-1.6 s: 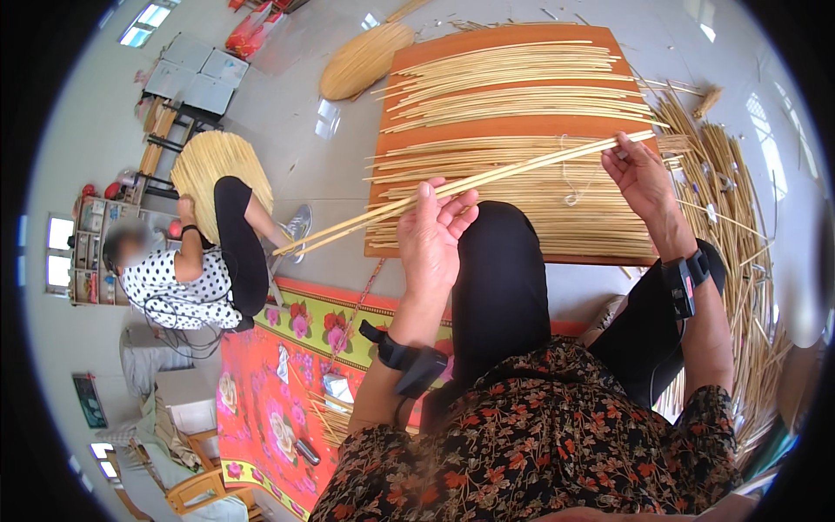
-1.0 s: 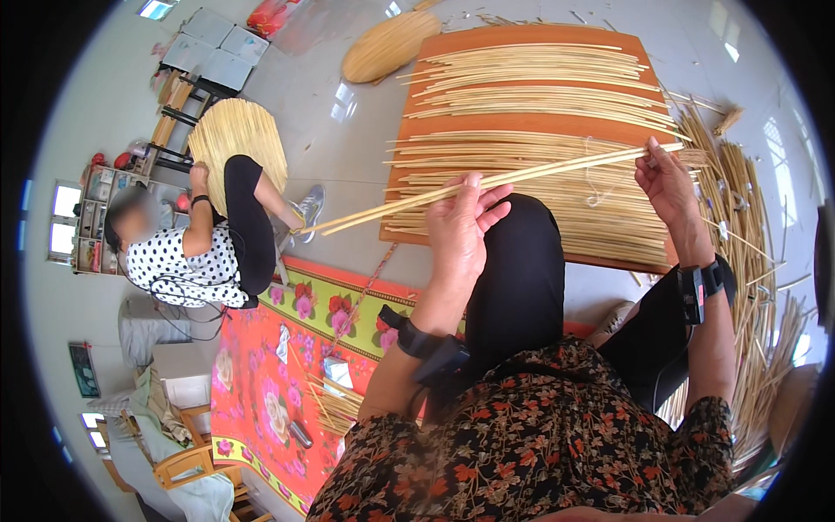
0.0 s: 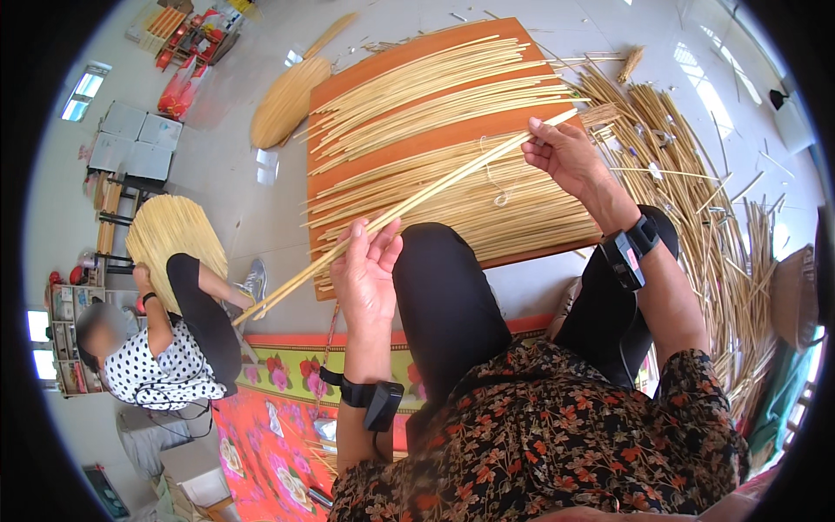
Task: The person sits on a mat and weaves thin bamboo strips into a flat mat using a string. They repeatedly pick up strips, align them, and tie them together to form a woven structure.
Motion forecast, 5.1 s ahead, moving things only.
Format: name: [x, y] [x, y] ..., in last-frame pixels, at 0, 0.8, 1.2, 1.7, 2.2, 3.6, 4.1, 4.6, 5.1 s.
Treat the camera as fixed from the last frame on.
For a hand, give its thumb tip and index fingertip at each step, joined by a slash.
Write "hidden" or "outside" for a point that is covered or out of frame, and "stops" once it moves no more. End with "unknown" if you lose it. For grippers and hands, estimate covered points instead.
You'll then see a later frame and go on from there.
pair of long bamboo strips: [407, 205] [408, 201] [422, 190] [392, 201] [379, 211] [384, 197] [386, 186] [401, 165] [421, 166]
left hand: [355, 226]/[362, 220] [353, 227]/[356, 218] [345, 231]/[354, 221] [324, 235]/[331, 227] [320, 235]/[332, 227] [323, 227]/[327, 216] [317, 217]/[322, 208] [325, 209]/[336, 202] [450, 166]/[452, 144]
right hand: [532, 119]/[526, 130] [528, 118]/[523, 128] [525, 117]/[517, 122] [542, 116]/[536, 123] [542, 118]/[537, 126] [546, 116]/[537, 120] [543, 113]/[535, 115] [541, 111]/[535, 113] [516, 123]/[512, 129]

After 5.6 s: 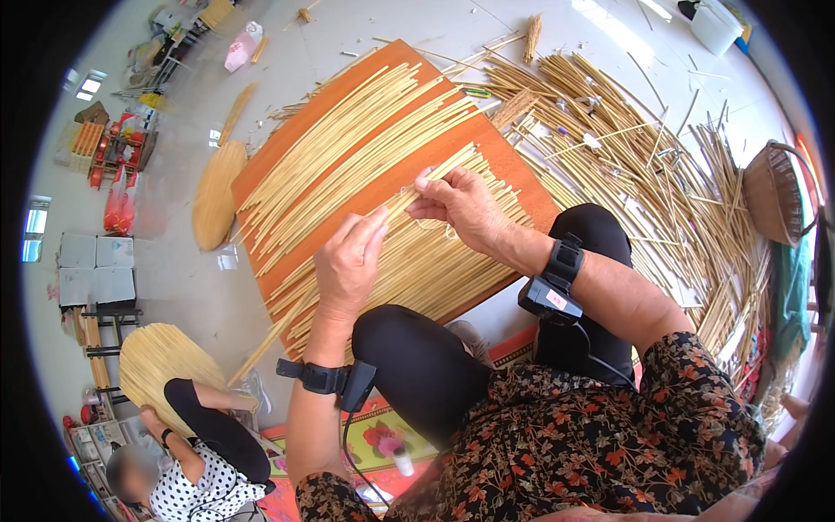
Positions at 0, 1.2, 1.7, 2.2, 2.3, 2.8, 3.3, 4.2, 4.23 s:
pair of long bamboo strips: [355, 240] [367, 225] [353, 237] [339, 241] [338, 237] [361, 200] [370, 203] stops
left hand: [384, 228]/[384, 210] [376, 232]/[376, 215] [380, 228]/[383, 208] [395, 209]/[396, 197] [394, 202]/[395, 191] [396, 183]/[398, 176] [404, 190]/[404, 182] stops
right hand: [417, 179]/[417, 184] [445, 165]/[444, 174] [456, 164]/[454, 173] [470, 171]/[465, 175] [463, 187]/[457, 186] [428, 267]/[429, 263] [447, 228]/[444, 223] [452, 187]/[460, 187] [453, 187]/[461, 187]

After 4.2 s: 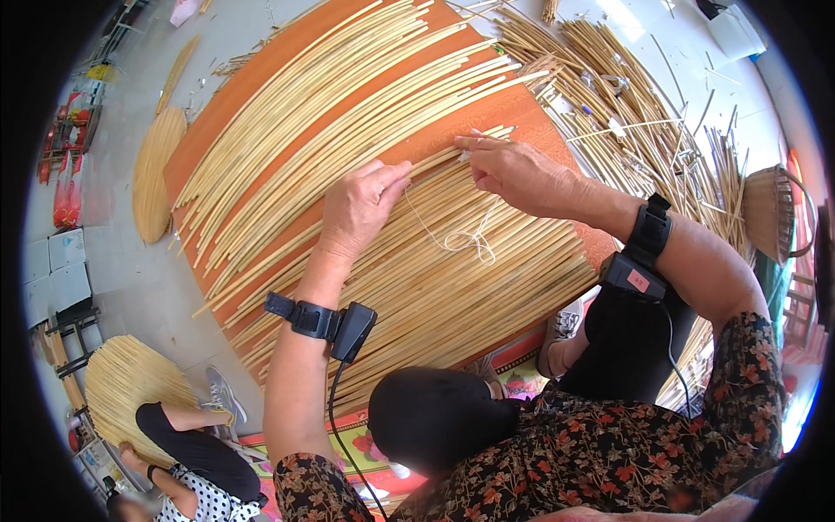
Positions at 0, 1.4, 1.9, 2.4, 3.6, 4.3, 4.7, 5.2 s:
pair of long bamboo strips: [355, 204] [374, 307] [377, 309] [375, 307] [377, 307] [379, 305] [388, 298] [392, 302]
white string with needle: [470, 240] [447, 235] [457, 242] [454, 237] [454, 237] [451, 232] stops
left hand: [406, 182]/[408, 169] [395, 271]/[383, 269] [394, 271]/[379, 266] [396, 266]/[382, 258] [396, 265]/[384, 258] [402, 265]/[391, 259] [403, 259]/[394, 256] [410, 262]/[400, 269]
right hand: [479, 180]/[491, 181] [469, 277]/[478, 267] [483, 289]/[471, 278] [485, 282]/[477, 277] [482, 284]/[474, 278] [476, 281]/[465, 269] [473, 272]/[464, 262] [472, 268]/[463, 257]

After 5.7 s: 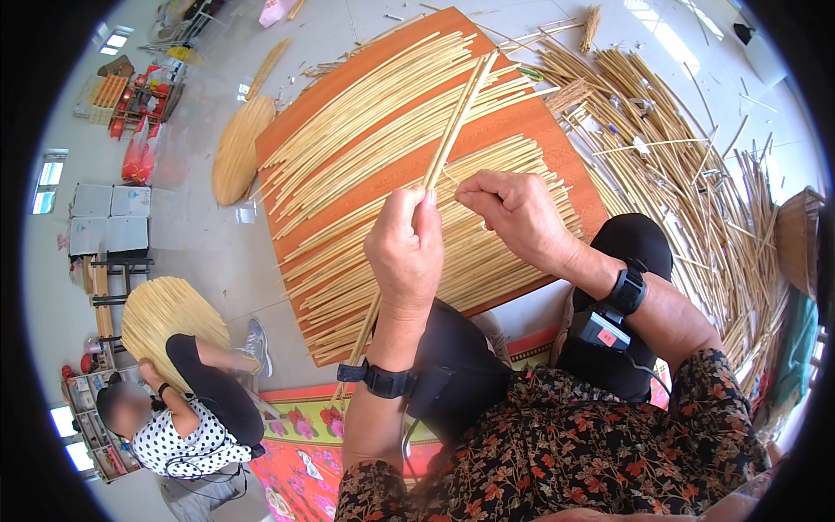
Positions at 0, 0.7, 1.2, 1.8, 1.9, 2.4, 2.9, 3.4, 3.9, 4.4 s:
pair of long bamboo strips: [414, 222] [415, 223] [416, 217] [418, 218] [425, 219] [434, 219] [439, 220] [396, 219] [380, 189] [379, 168]
white string with needle: [484, 224] [486, 226] [487, 227] [489, 225] [489, 225] [490, 224] [491, 223] [481, 210] [475, 197] [431, 148]
left hand: [429, 195]/[423, 197] [430, 195]/[425, 194] [432, 191]/[425, 189] [437, 191]/[430, 191] [443, 194]/[436, 192] [455, 193]/[457, 192] [462, 195]/[464, 191] [438, 184]/[430, 186] [427, 152]/[421, 150] [440, 150]/[431, 149]
right hand: [463, 198]/[462, 197] [463, 196]/[462, 196] [461, 189]/[458, 197] [467, 187]/[461, 197] [467, 186]/[462, 196] [458, 157]/[466, 191] [458, 160]/[461, 184] [452, 165]/[451, 151] [417, 137]/[425, 134] [401, 57]/[406, 63]

